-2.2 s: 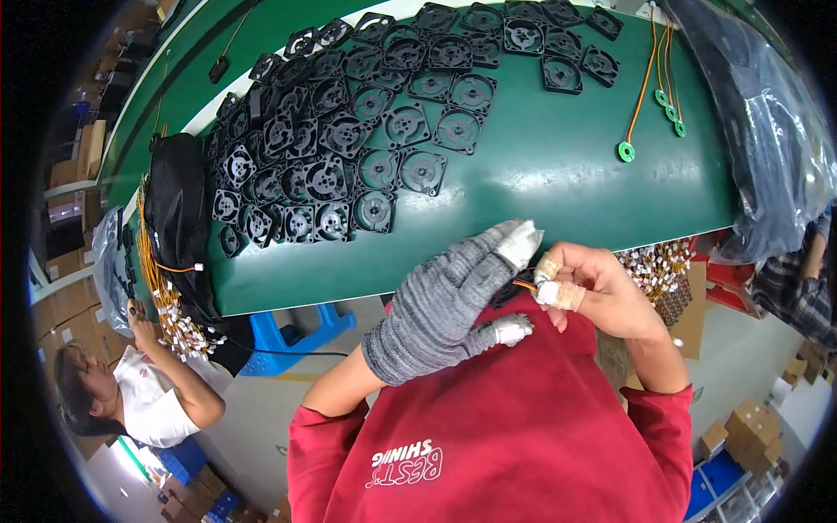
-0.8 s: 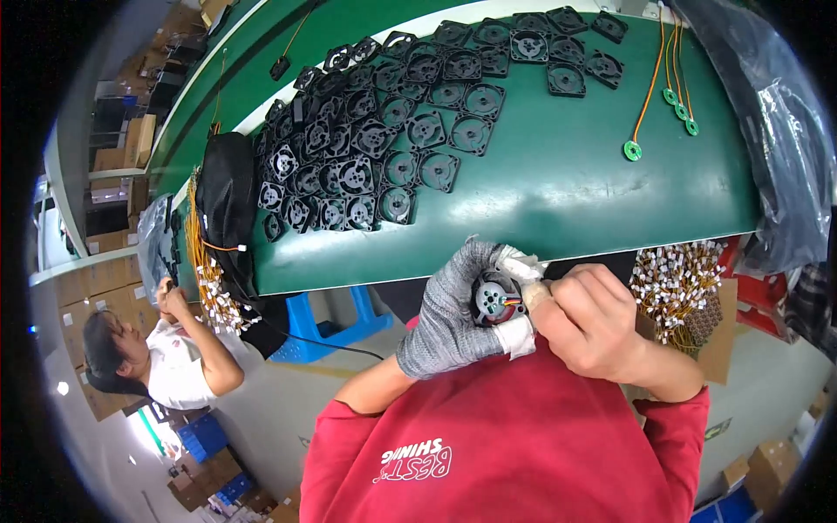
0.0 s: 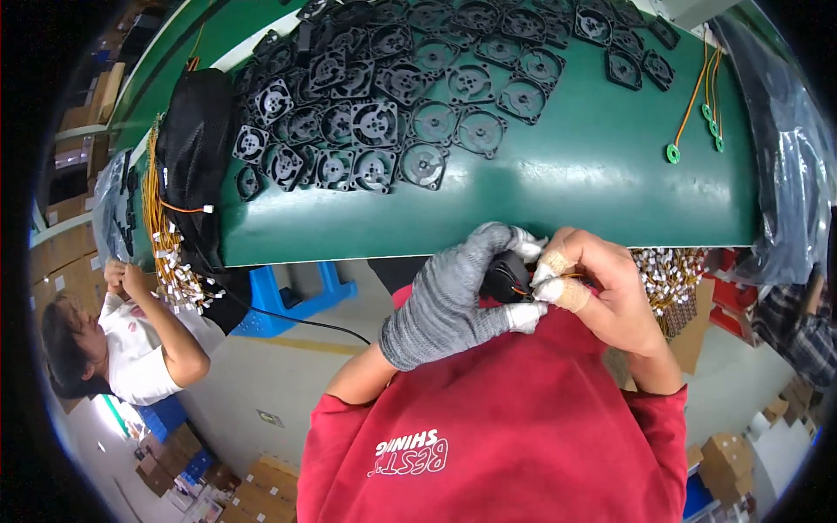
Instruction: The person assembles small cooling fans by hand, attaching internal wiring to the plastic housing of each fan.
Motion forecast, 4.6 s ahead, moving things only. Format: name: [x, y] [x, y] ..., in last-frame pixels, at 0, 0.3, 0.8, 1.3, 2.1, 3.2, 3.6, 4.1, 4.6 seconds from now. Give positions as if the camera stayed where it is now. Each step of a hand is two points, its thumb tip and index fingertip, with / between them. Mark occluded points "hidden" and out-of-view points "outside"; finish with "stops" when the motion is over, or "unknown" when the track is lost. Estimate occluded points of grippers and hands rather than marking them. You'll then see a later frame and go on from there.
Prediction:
black fan housing with orange wires: [507, 277] [494, 280] [518, 300] [530, 293] hidden outside outside stops
green motor board with orange wires: [672, 153] [672, 153] [672, 153] [672, 153] [672, 153] [672, 153] [662, 159] [654, 168] hidden
left hand: [533, 317]/[523, 243] [527, 319]/[506, 261] [548, 328]/[539, 274] [566, 321]/[556, 271] [546, 302]/[551, 279] [646, 27]/outside outside [627, 134]/[652, 99] [588, 240]/[598, 216]
right hand: [544, 287]/[550, 273] [538, 290]/[542, 269] [567, 300]/[572, 277] [583, 298]/[585, 275] [578, 290]/[592, 273] [804, 203]/[821, 186] [659, 189]/[667, 168] [670, 194]/[671, 173] unknown

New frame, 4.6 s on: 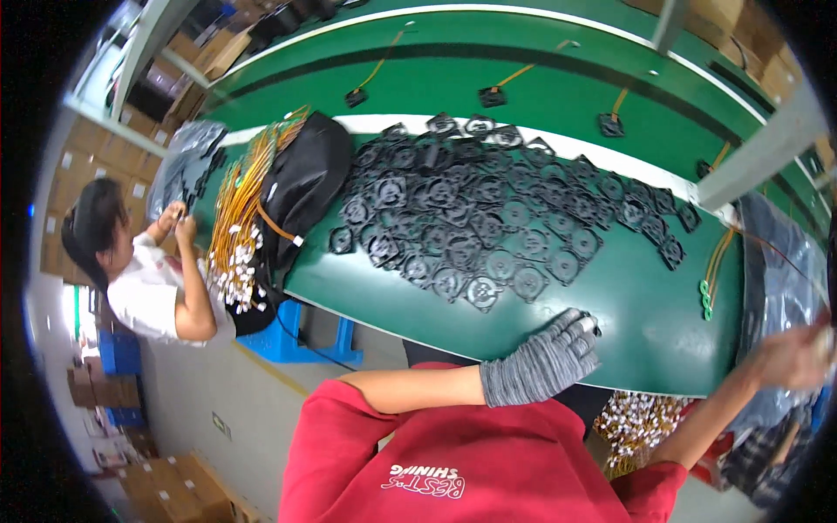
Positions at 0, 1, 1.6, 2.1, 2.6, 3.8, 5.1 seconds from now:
black plastic fan housing: hidden [600, 330] [602, 361] [601, 379] [588, 379] [573, 365] [573, 387]
green motor board with orange wires: [824, 340] [637, 342] [592, 376] [591, 393] [578, 389] [559, 369] [557, 380]
left hand: [579, 371]/[591, 355] [583, 358]/[596, 293] [584, 395]/[608, 345] [581, 399]/[604, 361] [566, 401]/[595, 359] [568, 370]/[582, 347] [563, 405]/[592, 361]
right hand: [810, 317]/[816, 313] [635, 353]/[641, 333] [610, 383]/[606, 376] [603, 391]/[602, 385] [589, 392]/[593, 388] [564, 391]/[566, 386] [577, 380]/[576, 383]

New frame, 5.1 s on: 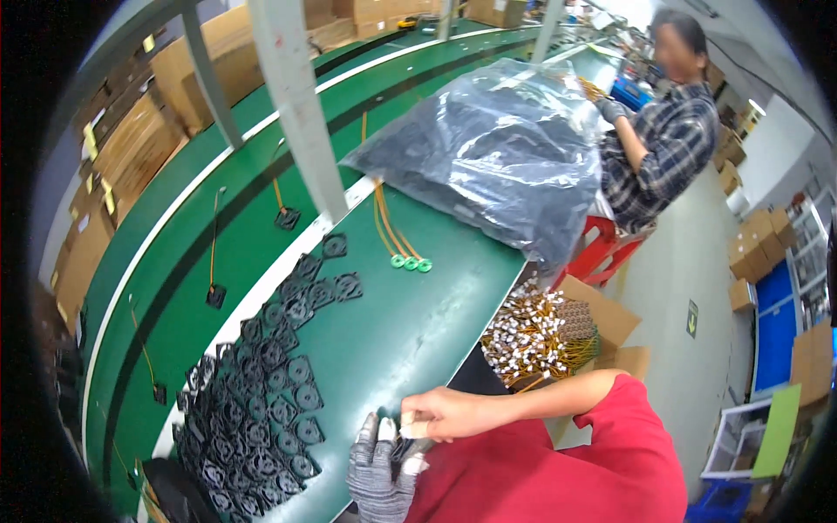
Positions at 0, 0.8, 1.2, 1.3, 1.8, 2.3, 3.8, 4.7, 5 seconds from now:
black plastic fan housing: [400, 448] [377, 439] hidden hidden hidden hidden hidden [399, 429] [396, 436]
green motor board with orange wires: [402, 447] [381, 436] hidden hidden hidden hidden [415, 417] [402, 429] [398, 436]
left hand: [421, 455]/[388, 422] [387, 426]/[350, 403] [386, 415]/[352, 386] [386, 413]/[352, 385] [389, 414]/[357, 384] [385, 421]/[348, 394] [409, 425]/[384, 396] [423, 445]/[394, 413] [421, 452]/[393, 419]
right hand: [408, 434]/[416, 430] [352, 487]/[330, 469] [343, 469]/[323, 450] [340, 469]/[320, 450] [342, 467]/[320, 447] [335, 488]/[309, 472] [428, 413]/[422, 406] [429, 416]/[416, 416] [419, 425]/[410, 426]

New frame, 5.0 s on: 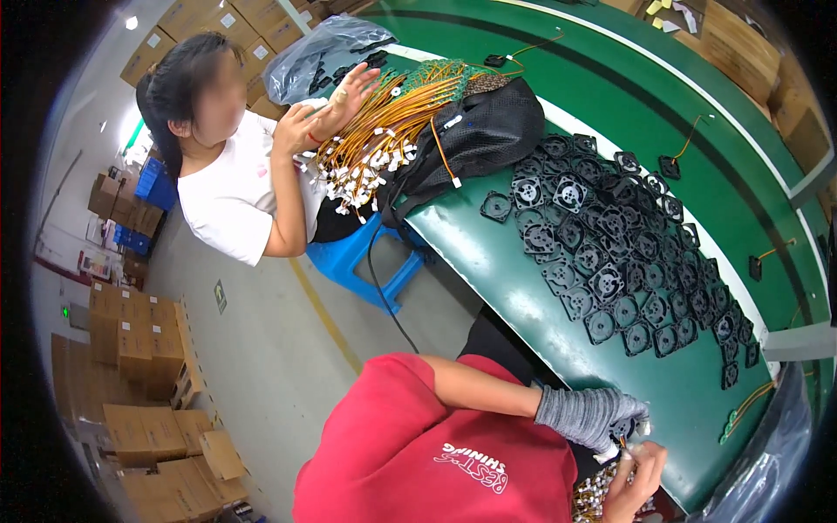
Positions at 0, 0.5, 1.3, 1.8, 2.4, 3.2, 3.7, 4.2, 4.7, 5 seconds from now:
black plastic fan housing: [623, 429] [623, 427] [629, 432] [625, 432] [634, 435] [631, 430] [628, 440] [636, 439] [644, 438] [676, 417]
green motor board with orange wires: [623, 431] [623, 432] [626, 433] [623, 434] [632, 437] [631, 440] [634, 443] [637, 446] [641, 449] [672, 429]
left hand: [607, 455]/[641, 429] [614, 446]/[645, 422] [609, 454]/[640, 431] [606, 459]/[638, 431] [601, 465]/[648, 430] [604, 446]/[615, 426] [596, 458]/[612, 434] [610, 453]/[628, 439] [614, 450]/[618, 438] [661, 427]/[660, 416]
right hand: [630, 452]/[633, 445] [626, 455]/[633, 445] [623, 461]/[634, 450] [614, 465]/[626, 452] [622, 463]/[622, 457] [625, 456]/[630, 444] [619, 465]/[632, 459] [626, 458]/[637, 455] [635, 459]/[627, 458] [677, 463]/[679, 456]

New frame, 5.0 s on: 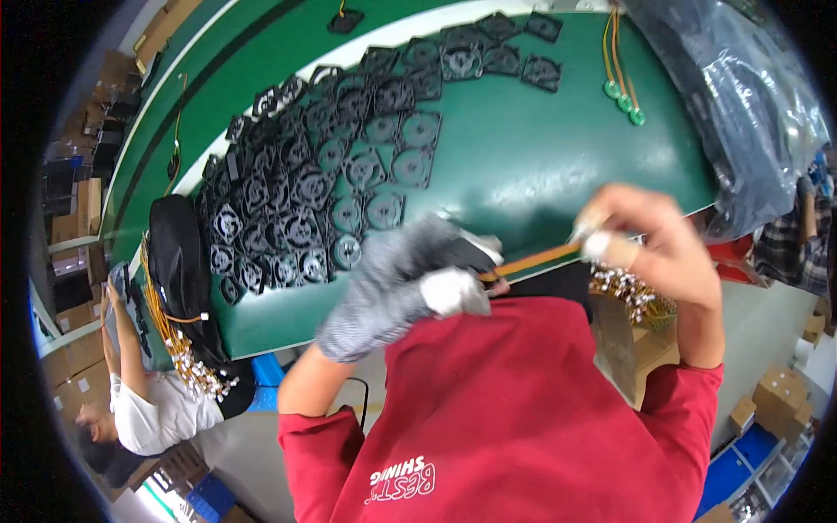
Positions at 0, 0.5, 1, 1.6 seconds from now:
black plastic fan housing: [464, 258] [300, 32] [278, 52] [280, 46]
green motor board with orange wires: [481, 273] [299, 31] [278, 51] [280, 46]
left hand: [471, 283]/[480, 253] [334, 27]/[321, 36] [278, 61]/[263, 75] [289, 95]/[286, 85]
right hand: [593, 247]/[587, 235] [641, 153]/[635, 125] [662, 134]/[652, 110] [661, 122]/[665, 104]

